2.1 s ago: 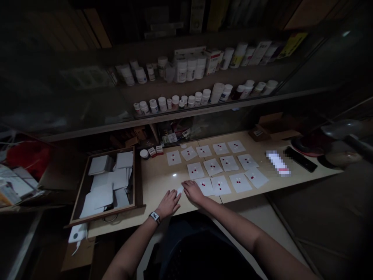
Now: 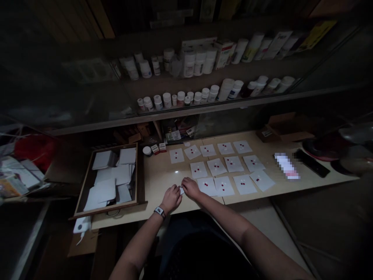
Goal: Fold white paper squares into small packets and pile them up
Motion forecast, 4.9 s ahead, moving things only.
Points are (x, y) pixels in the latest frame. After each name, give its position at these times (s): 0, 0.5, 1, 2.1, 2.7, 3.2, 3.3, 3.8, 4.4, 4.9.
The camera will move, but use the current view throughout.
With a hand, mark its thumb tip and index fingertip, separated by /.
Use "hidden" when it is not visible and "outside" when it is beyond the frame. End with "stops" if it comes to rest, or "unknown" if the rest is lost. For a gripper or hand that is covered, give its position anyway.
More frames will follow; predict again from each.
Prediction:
left hand: (181, 196)/(183, 193) (180, 195)/(181, 193) (179, 195)/(181, 195) (179, 194)/(181, 193) (176, 192)/(179, 186) (179, 192)/(179, 189) (179, 191)/(179, 189) (179, 192)/(180, 190) (179, 193)/(181, 187) (181, 189)/(182, 187)
right hand: (183, 186)/(182, 187) (183, 191)/(182, 191) (184, 194)/(182, 192) (187, 197)/(181, 192) (182, 192)/(179, 185) stops

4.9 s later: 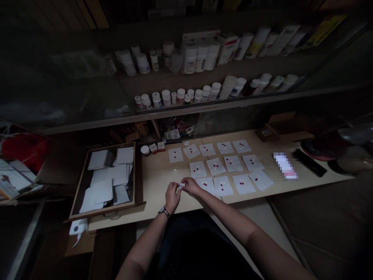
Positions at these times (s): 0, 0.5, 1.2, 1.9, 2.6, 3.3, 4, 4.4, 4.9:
right hand: (183, 190)/(181, 185) (182, 186)/(180, 184) (183, 184)/(180, 183) stops

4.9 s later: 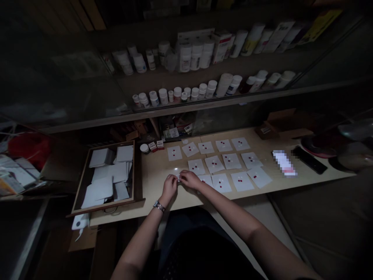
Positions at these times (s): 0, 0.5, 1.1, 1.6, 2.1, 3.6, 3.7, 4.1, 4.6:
white paper square with pills: (178, 179) (178, 177) (178, 179) (177, 180) (178, 180) (190, 140) stops
white paper square with pills: (196, 166) (196, 166) (196, 166) (196, 166) (196, 166) (196, 166) (196, 166) (196, 166) (188, 170)
left hand: (176, 179)/(178, 182) (179, 177)/(176, 174) (177, 179)/(174, 177) (182, 181)/(178, 181) (181, 180)/(178, 181) (167, 174)/(166, 173) unknown
right hand: (181, 180)/(180, 181) (179, 178)/(179, 173) (179, 176)/(181, 178) (179, 176)/(180, 179) (178, 181)/(179, 178) (203, 142)/(201, 141) (203, 151)/(200, 149) (200, 169)/(196, 167) (195, 175)/(193, 171)

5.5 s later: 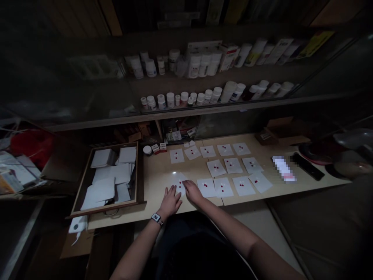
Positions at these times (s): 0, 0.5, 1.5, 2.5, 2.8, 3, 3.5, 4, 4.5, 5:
white paper square with pills: (180, 187) (178, 187) (180, 185) (180, 181) stops
left hand: (181, 201)/(181, 194) (181, 199)/(181, 194) (178, 193)/(180, 193) (174, 183)/(176, 181) (175, 184)/(177, 181) (178, 185)/(180, 180) (182, 190)/(181, 180) (182, 190)/(182, 180) (181, 190)/(181, 180) (181, 192)/(184, 182)
right hand: (187, 188)/(181, 183) (180, 188)/(178, 184) (188, 189)/(183, 185) (186, 182)/(185, 183) stops

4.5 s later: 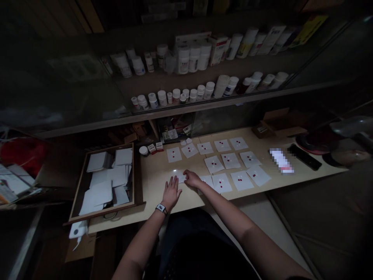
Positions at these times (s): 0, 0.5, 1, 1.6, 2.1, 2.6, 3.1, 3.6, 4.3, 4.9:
left hand: (180, 189)/(179, 178) (180, 191)/(182, 181) (181, 193)/(182, 182) (182, 190)/(182, 181) (178, 190)/(181, 183) (181, 194)/(183, 192) (182, 195)/(182, 194) (181, 191)/(182, 192) (180, 187)/(181, 184) (177, 184)/(177, 178)
right hand: (185, 182)/(183, 176) (183, 180)/(183, 176) (186, 180)/(183, 175) (187, 190)/(182, 186) (189, 189)/(182, 184) (187, 188)/(184, 187) (187, 188)/(184, 187) (188, 190)/(184, 187) (184, 185)/(184, 185) (183, 183)/(183, 183)

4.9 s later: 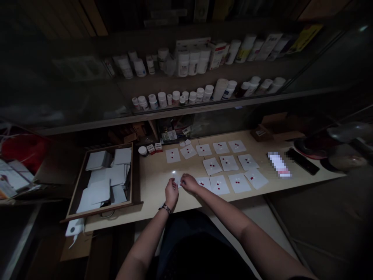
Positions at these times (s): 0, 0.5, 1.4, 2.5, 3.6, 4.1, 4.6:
left hand: (175, 185)/(175, 179) (177, 191)/(181, 184) (179, 196)/(179, 184) (175, 182)/(177, 184) stops
right hand: (181, 184)/(181, 184) (180, 183)/(181, 184) (182, 196)/(180, 184) (175, 175)/(173, 175) (173, 174)/(172, 175) (174, 178)/(172, 176) (175, 180)/(174, 181)

